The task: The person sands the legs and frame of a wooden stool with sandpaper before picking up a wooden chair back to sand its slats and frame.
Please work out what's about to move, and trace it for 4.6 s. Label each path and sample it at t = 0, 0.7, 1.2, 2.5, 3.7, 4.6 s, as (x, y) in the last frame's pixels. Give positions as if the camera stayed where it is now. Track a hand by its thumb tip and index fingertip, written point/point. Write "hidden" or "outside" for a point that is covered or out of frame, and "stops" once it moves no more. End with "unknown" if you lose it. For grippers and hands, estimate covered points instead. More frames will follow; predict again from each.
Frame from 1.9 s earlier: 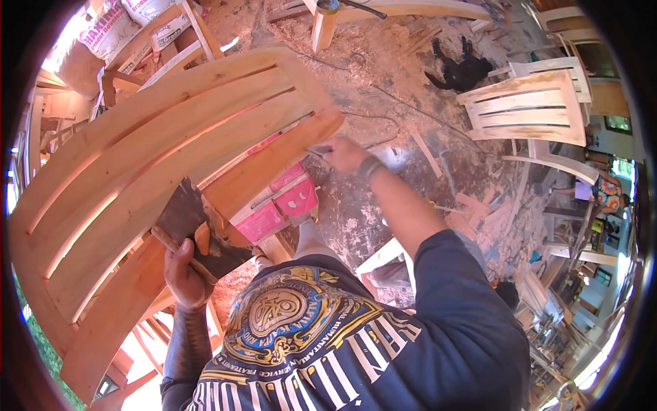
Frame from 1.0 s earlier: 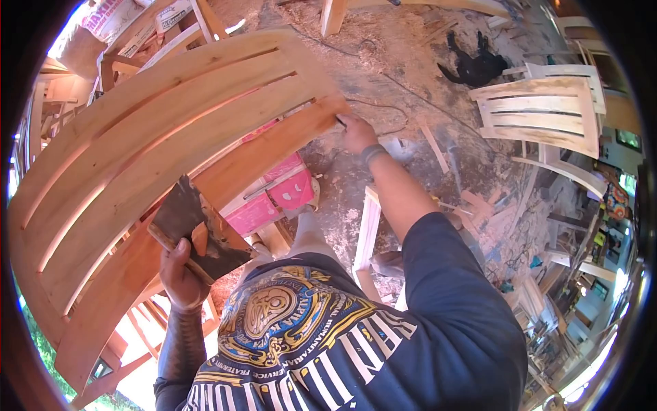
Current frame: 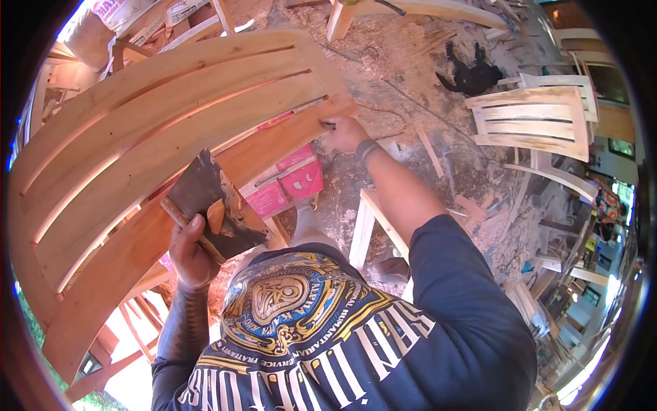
wide dark putty scraper with wooden grip: (210, 209) (221, 209) (230, 224) (197, 335) (176, 143) (145, 208)
small dark putty spreader blade: (327, 124) (355, 102) (308, 130) (200, 355) (222, 145) (164, 166)
left hand: (192, 219)/(205, 192) (205, 219)/(213, 194) (215, 235)/(232, 213) (185, 344)/(180, 321) (177, 142)/(203, 153) (135, 223)/(133, 194)
right hand: (330, 131)/(324, 122) (354, 107)/(349, 107) (317, 131)/(302, 124) (222, 366)/(187, 344) (232, 155)/(198, 151) (180, 167)/(148, 161)

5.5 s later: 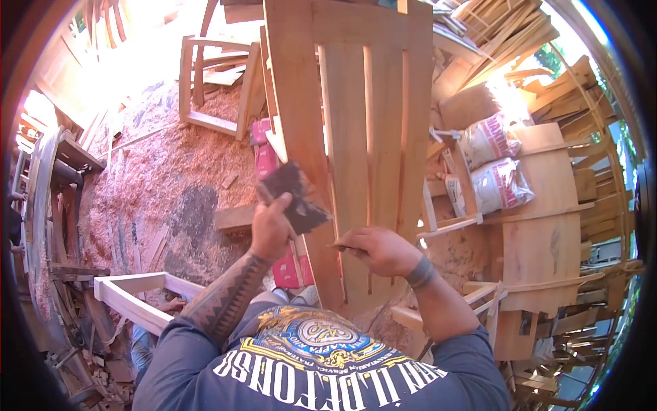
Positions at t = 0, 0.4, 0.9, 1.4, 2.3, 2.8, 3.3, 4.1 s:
wide dark putty scraper with wooden grip: (294, 198) (260, 196) (266, 211) (256, 294) (276, 310) (282, 318) (283, 315) (272, 249)
small dark putty spreader blade: (347, 248) (345, 28) (342, 76) (335, 39) (342, 147) (355, 209) (374, 138) (357, 185)
left hand: (285, 196)/(295, 195) (253, 195)/(263, 185) (259, 211)/(267, 203) (252, 296)/(252, 287) (267, 312)/(273, 308) (276, 317)/(274, 313) (276, 318)/(279, 310) (265, 247)/(274, 239)
right hand: (353, 253)/(339, 242) (364, 36)/(348, 23) (356, 86)/(338, 67) (346, 38)/(330, 31) (354, 151)/(340, 137) (357, 219)/(347, 206) (373, 150)/(366, 142) (362, 188)/(357, 174)

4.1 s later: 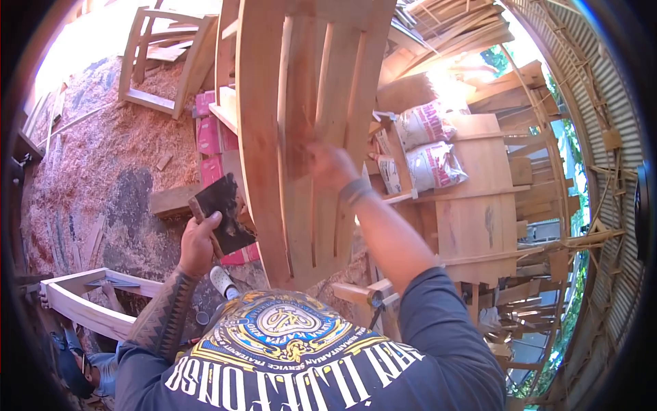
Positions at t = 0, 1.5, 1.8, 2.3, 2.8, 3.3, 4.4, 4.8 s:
wide dark putty scraper with wooden grip: (223, 215) (320, 250) (316, 266) (274, 249) (268, 214) (224, 218) (235, 229) (248, 228)
small dark putty spreader blade: (305, 151) (377, 248) (357, 270) (309, 251) (303, 229) (310, 127) (327, 127) (333, 120)
left hand: (216, 213)/(225, 205) (309, 254)/(323, 239) (316, 266)/(322, 248) (272, 251)/(279, 233) (265, 213)/(274, 201) (218, 216)/(222, 209) (231, 232)/(233, 222) (245, 229)/(248, 222)
right hand: (310, 154)/(305, 140) (389, 259)/(383, 234) (356, 280)/(354, 262) (314, 263)/(307, 242) (326, 239)/(305, 225) (304, 146)/(300, 126) (330, 136)/(325, 119) (341, 122)/(330, 114)

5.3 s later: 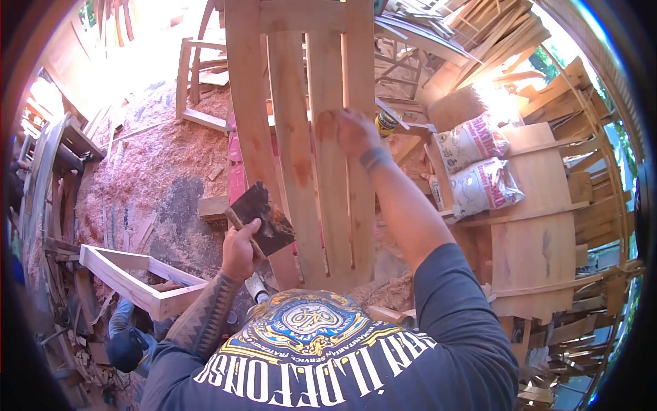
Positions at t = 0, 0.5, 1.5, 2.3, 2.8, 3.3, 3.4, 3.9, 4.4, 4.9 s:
wide dark putty scraper with wooden grip: (261, 220) (253, 239) (229, 217) (224, 218) (276, 251) (320, 288) (320, 288) (303, 294) (310, 293) (327, 212)
small dark putty spreader blade: (331, 122) (341, 127) (333, 125) (324, 154) (320, 265) (329, 320) (325, 329) (351, 335) (330, 311) (354, 297)
left hand: (255, 221)/(260, 212) (249, 239)/(253, 228) (225, 217)/(232, 210) (218, 220)/(225, 212) (270, 247)/(287, 249) (317, 290)/(329, 278) (316, 290)/(328, 279) (301, 293)/(308, 288) (307, 295)/(311, 296) (325, 217)/(325, 215)
right hand: (341, 126)/(335, 118) (345, 127)/(339, 123) (336, 127)/(338, 116) (319, 159)/(317, 148) (332, 271)/(334, 251) (328, 329)/(332, 314) (325, 338)/(326, 326) (355, 334)/(351, 326) (332, 324)/(330, 310) (353, 302)/(355, 293)

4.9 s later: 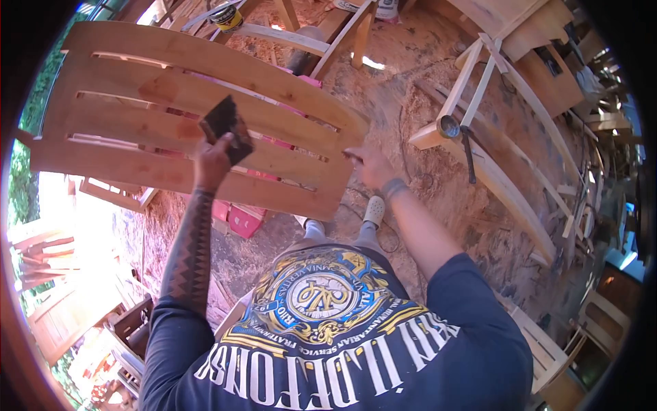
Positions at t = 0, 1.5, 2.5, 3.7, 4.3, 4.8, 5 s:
wide dark putty scraper with wooden grip: (227, 130) (200, 133) (284, 156) (231, 171) (257, 164) (227, 206) (245, 269)
small dark putty spreader blade: (351, 155) (344, 137) (317, 147) (319, 146) (279, 179) (320, 173) (321, 170)
left hand: (228, 136)/(231, 135) (196, 140)/(198, 128) (277, 157)/(289, 151) (223, 174)/(235, 160) (255, 162)/(262, 159) (228, 212)/(231, 206) (245, 271)/(246, 266)
right hand: (354, 160)/(348, 152) (350, 144)/(342, 133) (322, 158)/(322, 138) (323, 149)/(316, 142) (292, 187)/(276, 178) (328, 178)/(316, 176) (327, 183)/(313, 179)

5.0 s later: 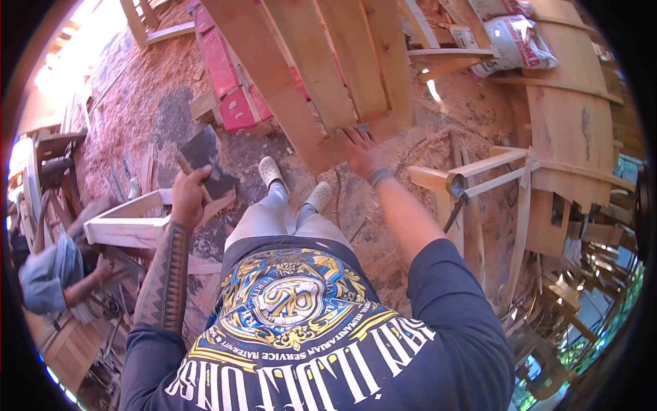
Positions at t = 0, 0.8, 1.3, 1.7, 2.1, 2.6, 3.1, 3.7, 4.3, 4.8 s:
wide dark putty scraper with wooden grip: (208, 163) (211, 192) (215, 201) (219, 200) (222, 199) (232, 197) (242, 193) (253, 185) (252, 73) (234, 10)
small dark putty spreader blade: (355, 130) (354, 147) (358, 140) (361, 128) (357, 133) (363, 132) (359, 146) (352, 172) (331, 56) (337, 105)
left hand: (208, 167)/(211, 161) (213, 196)/(213, 188) (215, 202)/(217, 195) (218, 203)/(219, 196) (222, 203)/(224, 196) (233, 200)/(235, 194) (241, 198)/(243, 197) (253, 188)/(256, 185) (244, 72)/(272, 53) (229, 19)/(246, 4)
right hand: (350, 146)/(341, 131) (357, 160)/(345, 152) (367, 146)/(354, 136) (366, 140)/(353, 129) (368, 144)/(356, 133) (364, 145)/(353, 130) (362, 153)/(352, 140) (352, 181)/(343, 168) (321, 81)/(324, 32) (343, 111)/(332, 90)

